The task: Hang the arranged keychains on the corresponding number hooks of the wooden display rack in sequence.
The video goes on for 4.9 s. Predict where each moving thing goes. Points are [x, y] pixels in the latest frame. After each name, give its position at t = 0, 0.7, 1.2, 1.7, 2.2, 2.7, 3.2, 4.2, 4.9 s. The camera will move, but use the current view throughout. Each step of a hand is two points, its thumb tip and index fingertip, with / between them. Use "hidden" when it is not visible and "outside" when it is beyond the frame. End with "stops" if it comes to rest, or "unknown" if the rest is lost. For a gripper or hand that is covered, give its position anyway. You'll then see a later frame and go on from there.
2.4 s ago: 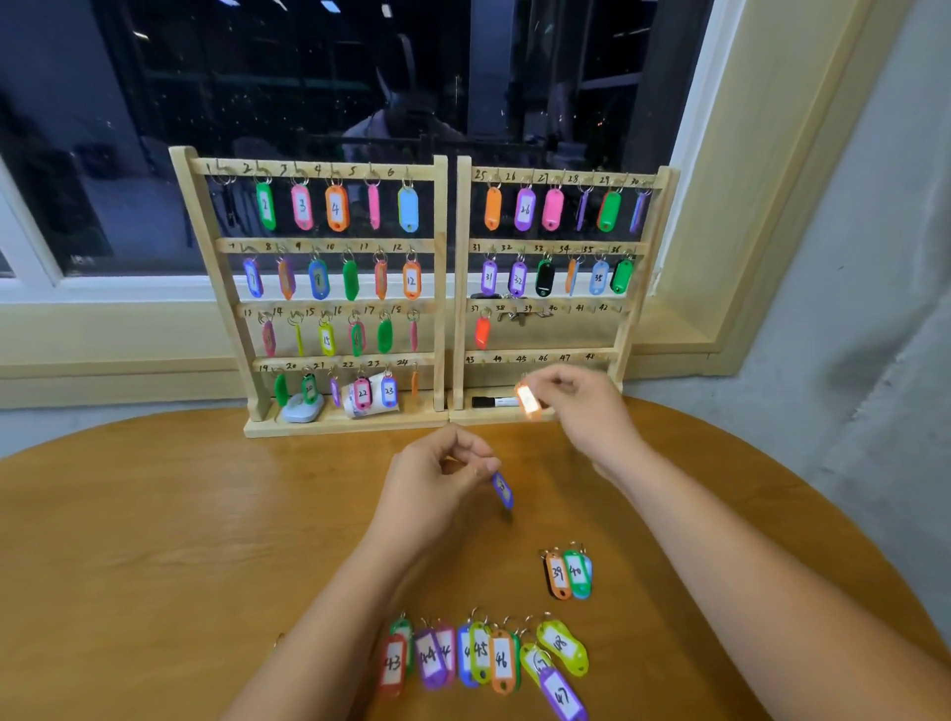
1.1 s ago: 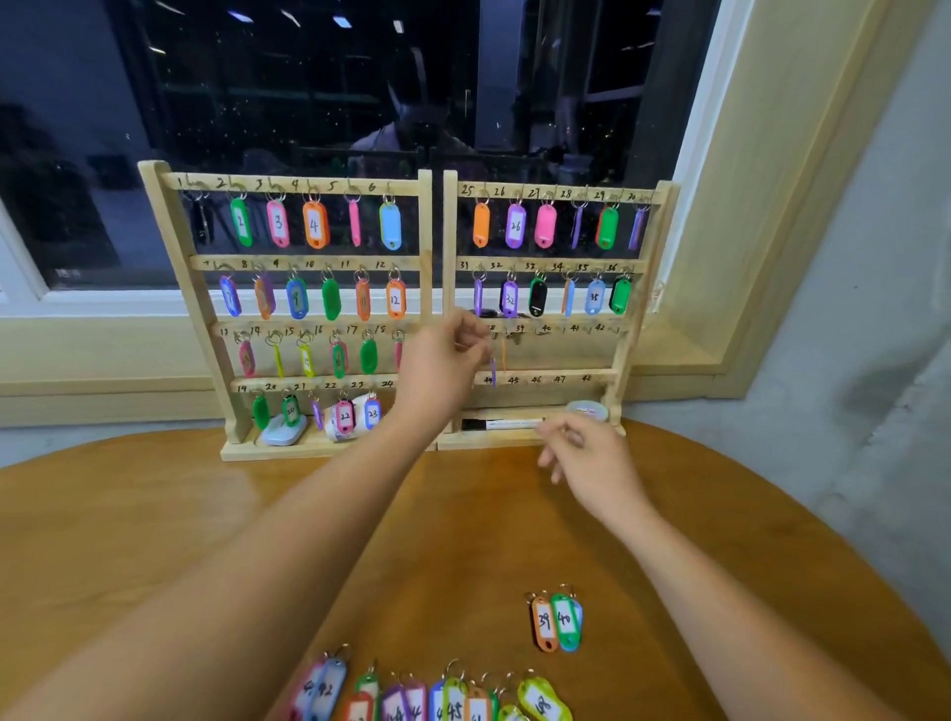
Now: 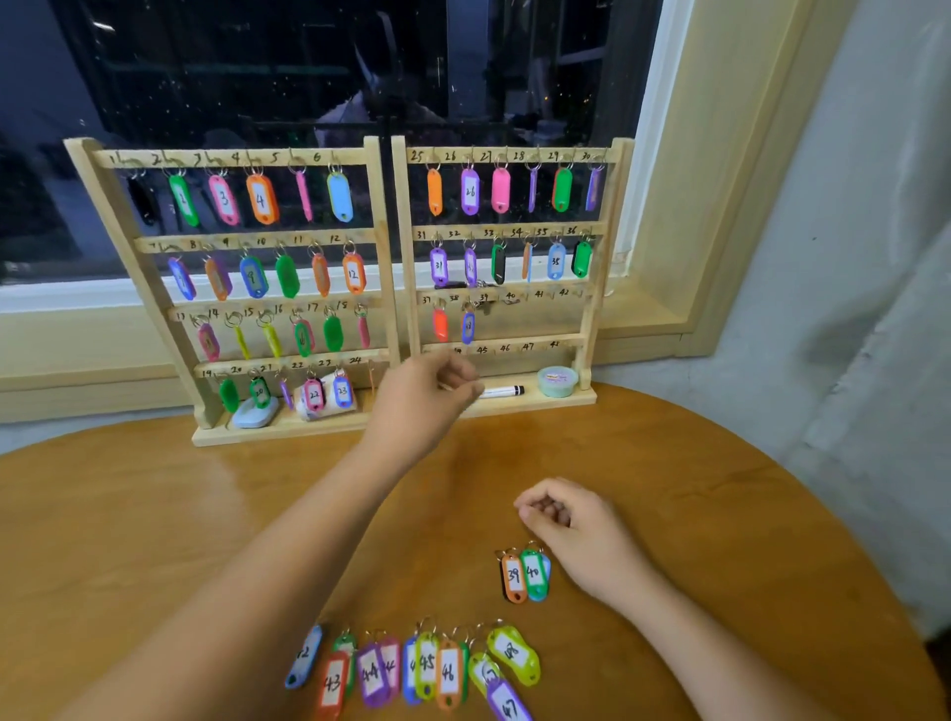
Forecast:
orange key tag 39: [514, 578] [514, 578] [523, 572] [520, 416] [498, 314] [491, 319] hidden hidden hidden
black key tag 39: [504, 581] [504, 581] [512, 581] [488, 482] [477, 386] [501, 316] [502, 323] stops
green key tag 40: [535, 574] [535, 574] [535, 574] [535, 574] [535, 574] [535, 574] [535, 574] [546, 575] [515, 495]
light blue key tag 40: [547, 569] [547, 569] [547, 569] [547, 569] [547, 569] [547, 569] [547, 569] [540, 587] [541, 452]
left hand: [477, 387]/[469, 387] [505, 550]/[500, 536] [499, 544]/[493, 542] [472, 459]/[473, 463] [467, 367]/[467, 370] [490, 284]/[487, 292] [486, 297]/[484, 299] [533, 543]/[533, 530] [504, 475]/[512, 480]
right hand: [526, 511]/[518, 513] [509, 560]/[516, 545] [509, 542]/[513, 545] [521, 387]/[515, 388] [511, 300]/[502, 305] [526, 320]/[515, 323] [550, 459]/[540, 457] [538, 554]/[554, 547] [545, 448]/[544, 454]

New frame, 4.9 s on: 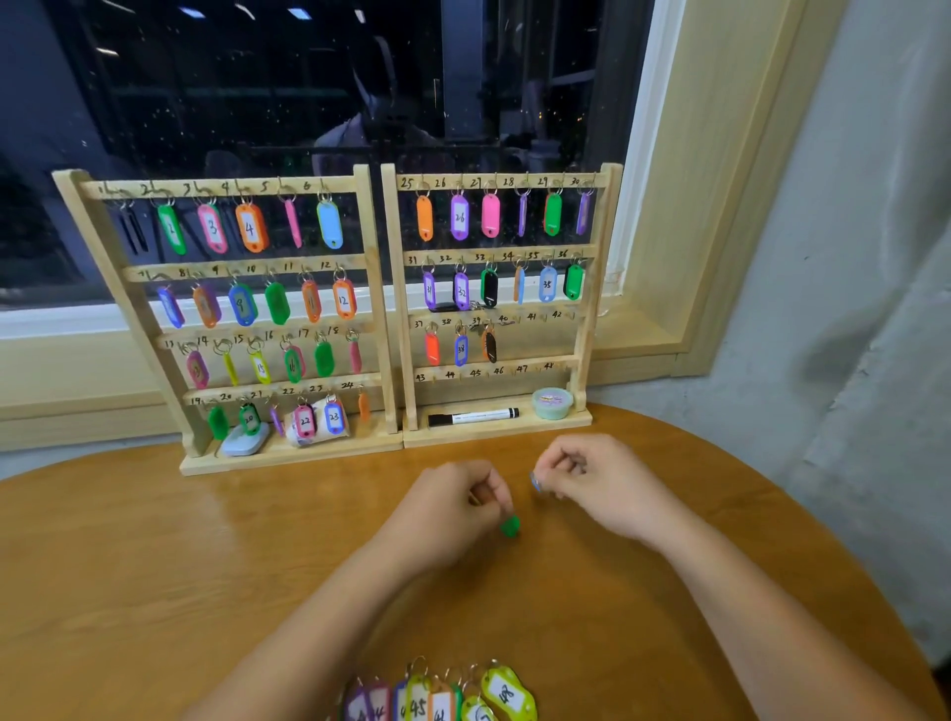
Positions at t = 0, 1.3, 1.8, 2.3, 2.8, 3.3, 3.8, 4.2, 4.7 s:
green key tag 40: [510, 525] [523, 339] [515, 344] stops
light blue key tag 40: [535, 482] [510, 348] [510, 348] [510, 348] [510, 348] hidden hidden hidden hidden
yellow key tag 41: outside outside outside outside outside outside outside [194, 712] [350, 525]
yellow key tag 41: hidden hidden hidden hidden outside outside outside [222, 687] [433, 452]
left hand: [498, 504]/[506, 510] [511, 311]/[508, 318] [503, 312]/[504, 325] [481, 348]/[486, 348] [272, 581]/[272, 581] outside outside [172, 688]/[165, 701] [345, 496]/[341, 502]
right hand: [539, 475]/[538, 482] [546, 340]/[535, 347] [538, 457]/[528, 461] [528, 466]/[519, 469] [386, 550]/[380, 558] [198, 711]/[189, 687] [190, 707]/[192, 709] [236, 645]/[239, 651] [437, 441]/[443, 447]

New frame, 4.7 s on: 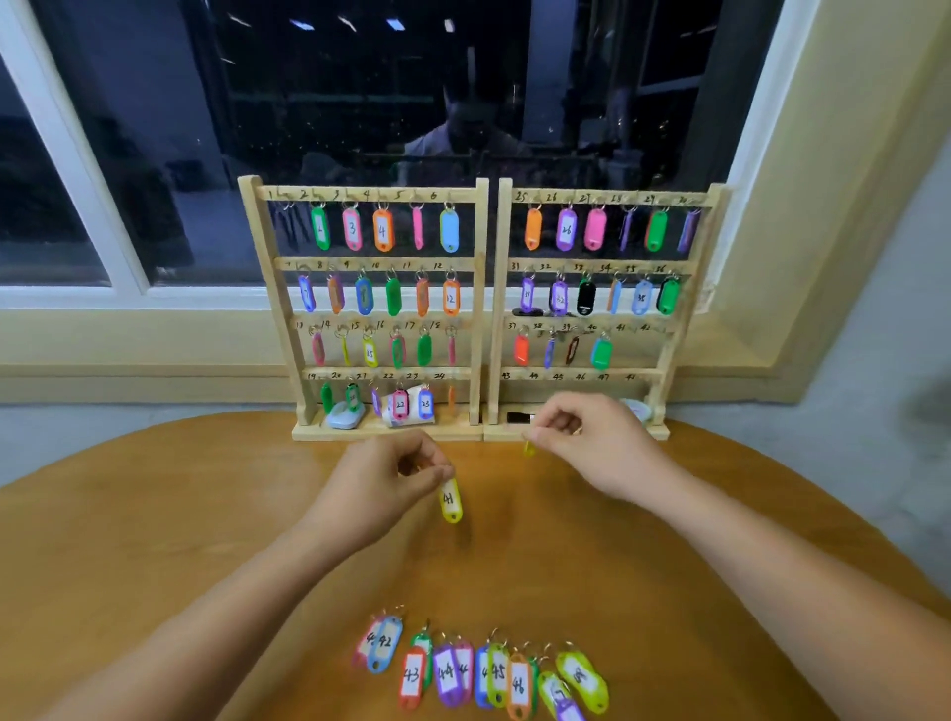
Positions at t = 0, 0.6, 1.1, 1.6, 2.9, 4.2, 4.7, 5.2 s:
yellow key tag 41: [450, 500] [581, 394] [630, 352] [637, 350] [626, 352] stops
yellow key tag 41: [528, 444] [644, 346] hidden hidden hidden hidden hidden hidden
light blue key tag 42: [383, 644] hidden hidden hidden [385, 644] [594, 433] [677, 343] [661, 354]
pink key tag 42: [367, 642] hidden hidden hidden [369, 639] [484, 482] [590, 386] hidden
left hand: [447, 473]/[444, 478] [575, 370]/[574, 377] [625, 328]/[623, 334] [637, 320]/[624, 328] [375, 617]/[375, 603] [473, 462]/[484, 459] [587, 359]/[589, 366] [656, 321]/[666, 326]
right hand: [531, 435]/[537, 440] [652, 327]/[648, 329] [648, 325]/[638, 340] [664, 371]/[653, 377] [391, 614]/[396, 602] [599, 414]/[602, 406] [687, 327]/[685, 321] [681, 330]/[675, 326]

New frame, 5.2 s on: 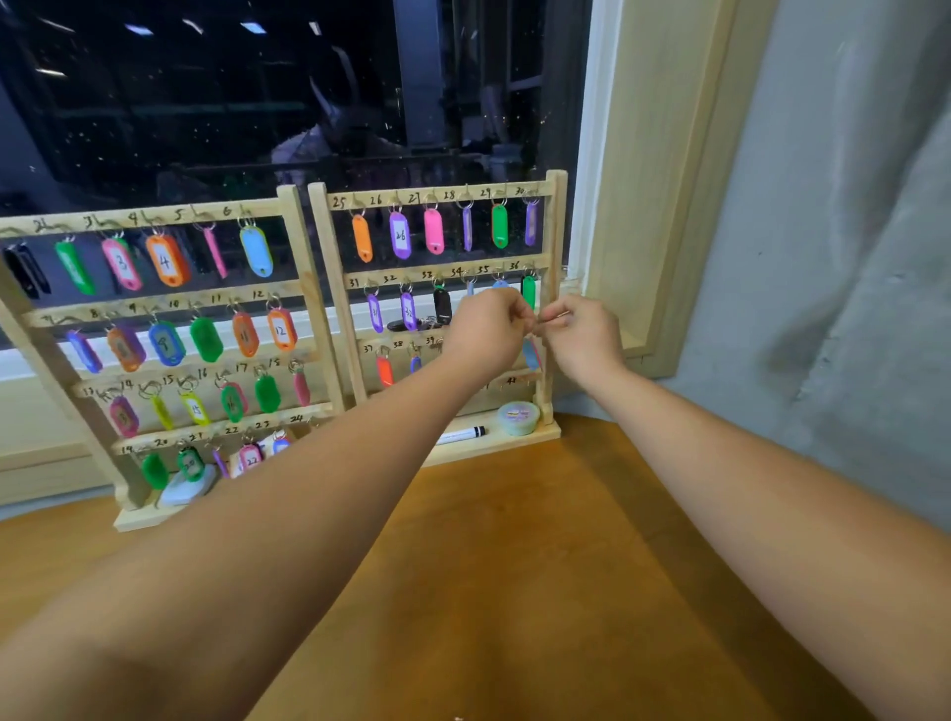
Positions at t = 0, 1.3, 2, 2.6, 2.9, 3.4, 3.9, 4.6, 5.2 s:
red key tag 43: outside outside outside [253, 711] outside [331, 573] [369, 447] [387, 425] [390, 428]
green key tag 43: outside outside outside outside [303, 681] [387, 462] [389, 423] hidden hidden
left hand: [518, 320]/[528, 325] [322, 621]/[326, 621] outside [268, 712]/[261, 698] [259, 677]/[260, 692] [319, 544]/[321, 550] [368, 422]/[367, 428] [379, 413]/[374, 417] [301, 661]/[296, 653]
right hand: [547, 326]/[540, 322] [351, 625]/[341, 624] outside [283, 693]/[282, 699] [314, 642]/[313, 633] [398, 440]/[392, 437] [394, 394]/[390, 392] [431, 515]/[416, 511] outside/[325, 715]

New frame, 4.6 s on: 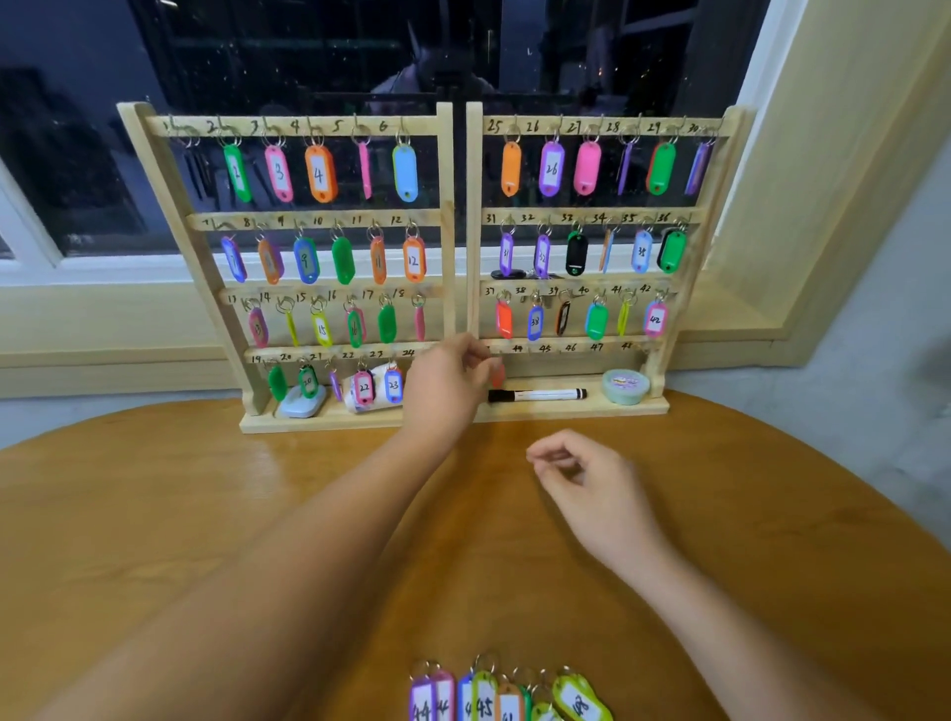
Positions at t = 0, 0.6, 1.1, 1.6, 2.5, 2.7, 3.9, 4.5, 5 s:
purple key tag 44: [422, 702] [422, 702] [424, 695] [408, 658] [487, 441] [497, 408] [526, 376] stops
pink key tag 44: [444, 697] [444, 697] [446, 708] [453, 638] [527, 370] [529, 368] hidden hidden hidden
left hand: [493, 360]/[486, 363] [413, 581]/[409, 572] [411, 674]/[413, 647] [414, 620]/[409, 623] [479, 418]/[477, 425] [497, 381]/[492, 392] [475, 478]/[472, 471] [462, 676]/[459, 629] [473, 679]/[463, 640]
right hand: [541, 469]/[529, 461] [442, 655]/[441, 635] [427, 670]/[431, 661] [448, 607]/[447, 607] [538, 353]/[544, 348] [537, 352]/[541, 345] [516, 569]/[508, 567] [481, 677]/[474, 654] [494, 667]/[483, 654]

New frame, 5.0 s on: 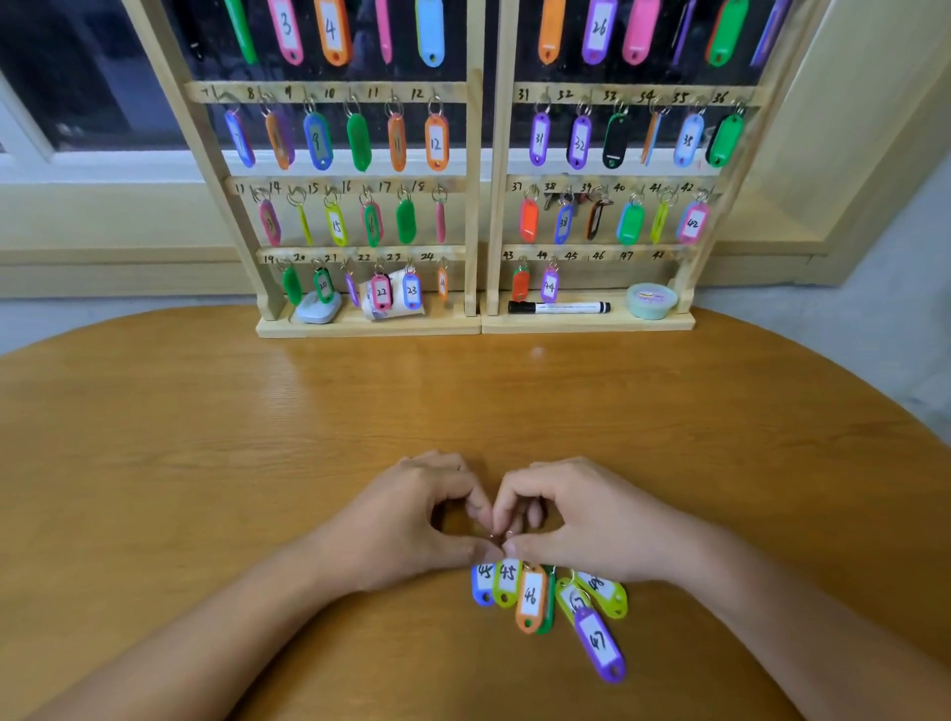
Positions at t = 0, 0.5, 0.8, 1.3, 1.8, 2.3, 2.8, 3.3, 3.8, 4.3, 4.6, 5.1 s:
blue key tag 45: [484, 580] [479, 568] [477, 558] [474, 561] [466, 566] [500, 492] [588, 294] [585, 277] stops
yellow key tag 45: [508, 578] [542, 448] [575, 347] [587, 277] [582, 280] [582, 280] hidden hidden hidden hidden hidden hidden
orange key tag 46: [530, 598] [530, 598] [530, 598] [530, 598] [530, 598] [530, 598] [530, 598] [530, 598] [530, 598] [530, 598] [530, 598] [517, 577]
left hand: [496, 555]/[486, 523] [486, 524]/[472, 512] [488, 531]/[487, 516] [487, 531]/[475, 520] [483, 531]/[485, 512] [512, 472]/[505, 467] [593, 274]/[588, 276] [594, 256]/[583, 255] [583, 270]/[579, 270] [539, 468]/[539, 457] [539, 553]/[528, 532] [518, 551]/[518, 540]
right hand: [515, 546]/[505, 534] [548, 427]/[552, 410] [583, 328]/[592, 315] [597, 259]/[603, 250] [601, 304]/[589, 294] [595, 390]/[586, 379] [599, 394]/[590, 384] [598, 392]/[590, 386] [598, 394]/[589, 386] [551, 461]/[551, 459] [547, 538]/[546, 524] [544, 553]/[544, 530]

